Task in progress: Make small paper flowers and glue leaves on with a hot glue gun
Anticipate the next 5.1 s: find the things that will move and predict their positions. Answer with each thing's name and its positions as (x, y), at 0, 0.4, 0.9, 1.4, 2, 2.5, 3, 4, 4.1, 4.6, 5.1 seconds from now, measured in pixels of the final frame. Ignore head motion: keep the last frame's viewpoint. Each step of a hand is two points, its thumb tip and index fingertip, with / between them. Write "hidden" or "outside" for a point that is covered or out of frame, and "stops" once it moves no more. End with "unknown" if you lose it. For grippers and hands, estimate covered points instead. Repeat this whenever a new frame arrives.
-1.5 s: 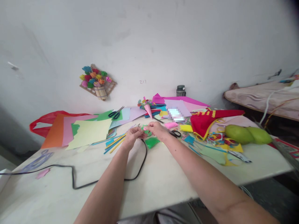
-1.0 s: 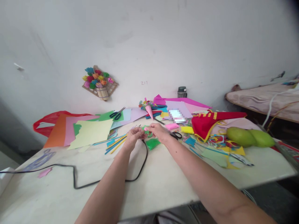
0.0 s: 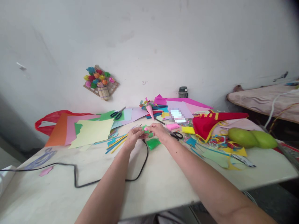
small green craft piece with pink dots: (146, 129) (147, 130) (146, 130) (145, 129) (145, 130) (146, 129) (146, 128) (146, 128) (146, 128) (146, 129) (152, 123)
right hand: (146, 127)/(149, 130) (146, 127)/(148, 130) (146, 128)/(148, 131) (145, 128)/(148, 130) (145, 128)/(148, 131) (145, 128)/(148, 130) (145, 127)/(149, 129) (147, 128)/(149, 131) (147, 128)/(149, 131) (147, 129)/(149, 131) (154, 123)/(154, 125)

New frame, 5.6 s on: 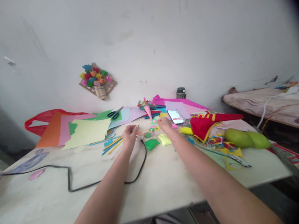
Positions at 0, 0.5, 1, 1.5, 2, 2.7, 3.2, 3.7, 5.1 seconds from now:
left hand: (138, 126)/(136, 127) (136, 127)/(135, 126) (136, 126)/(135, 125) (144, 127)/(141, 126) (147, 128)/(145, 127) (149, 131)/(148, 129) (151, 133)/(151, 132) (145, 128)/(143, 128) (148, 128)/(144, 128)

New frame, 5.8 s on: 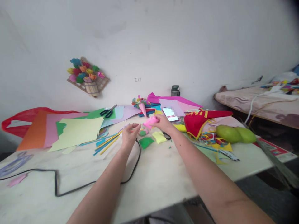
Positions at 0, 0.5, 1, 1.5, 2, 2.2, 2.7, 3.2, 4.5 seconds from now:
pink clay packet: (150, 122) (138, 127) (138, 129) (138, 129) (139, 128) (139, 128) (140, 129) stops
right hand: (151, 124)/(152, 120) (145, 125)/(142, 120) (146, 125)/(144, 124) (147, 126)/(144, 126) (147, 126)/(145, 127) (147, 125)/(145, 127) (147, 126)/(148, 130) (147, 128)/(145, 128) (146, 131)/(145, 131)

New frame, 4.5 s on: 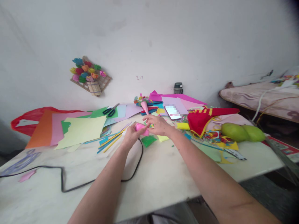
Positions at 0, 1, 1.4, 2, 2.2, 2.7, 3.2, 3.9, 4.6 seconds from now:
pink clay packet: (142, 128) (140, 128) (136, 129) (138, 128) (138, 127) (153, 122) (169, 122) hidden hidden
tiny pinch of pink clay: hidden hidden (148, 123) (148, 123) (148, 122) (166, 113) (166, 112) (149, 119) (148, 119)
left hand: (146, 128)/(144, 128) (144, 127)/(141, 128) (141, 126)/(138, 126) (141, 125)/(139, 124) (141, 124)/(139, 124) (154, 116)/(151, 118) (167, 119)/(163, 119) (148, 117)/(153, 123) (147, 119)/(151, 125)
right hand: (148, 129)/(147, 129) (148, 129)/(148, 131) (149, 125)/(148, 127) (149, 123)/(147, 123) (150, 122)/(148, 121) (165, 109)/(165, 110) (167, 109)/(166, 108) (151, 116)/(151, 119) (149, 117)/(152, 121)

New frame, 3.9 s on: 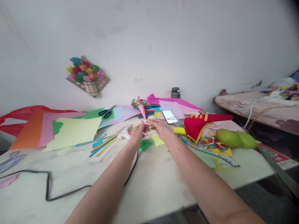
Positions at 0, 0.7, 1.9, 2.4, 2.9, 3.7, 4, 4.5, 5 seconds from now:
left hand: (145, 121)/(150, 127) (144, 123)/(147, 129) (144, 123)/(146, 129) (144, 123)/(145, 129) (143, 123)/(144, 129) (144, 123)/(144, 129) (144, 123)/(146, 126) (146, 125)/(145, 122) (147, 125)/(146, 126)
right hand: (148, 120)/(148, 123) (146, 121)/(148, 125) (145, 124)/(145, 125) (145, 123)/(143, 124) (145, 124)/(142, 125) (147, 125)/(145, 124) (156, 118)/(154, 116) (164, 116)/(164, 118) (164, 120)/(163, 124)

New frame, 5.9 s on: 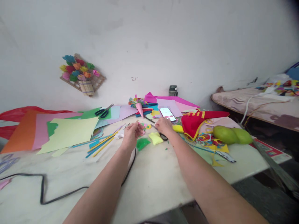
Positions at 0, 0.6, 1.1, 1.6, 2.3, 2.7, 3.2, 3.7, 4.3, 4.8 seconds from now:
tiny pinch of pink clay: (138, 123) (140, 123) (141, 124) (139, 123) (138, 121) (138, 120) (139, 122) (144, 122) (142, 116) (146, 118)
left hand: (139, 121)/(141, 126) (141, 122)/(142, 126) (142, 124)/(142, 127) (140, 122)/(140, 126) (139, 121)/(141, 124) (138, 120)/(141, 125) (141, 122)/(141, 126) (145, 122)/(145, 122) (143, 114)/(144, 121) (147, 118)/(146, 120)
right hand: (157, 124)/(157, 125) (157, 124)/(157, 124) (150, 119)/(148, 120) (140, 123)/(137, 123) (139, 121)/(138, 122) (140, 122)/(137, 123) (141, 123)/(138, 124) (167, 105)/(165, 108) (161, 117)/(169, 111) (162, 116)/(169, 110)

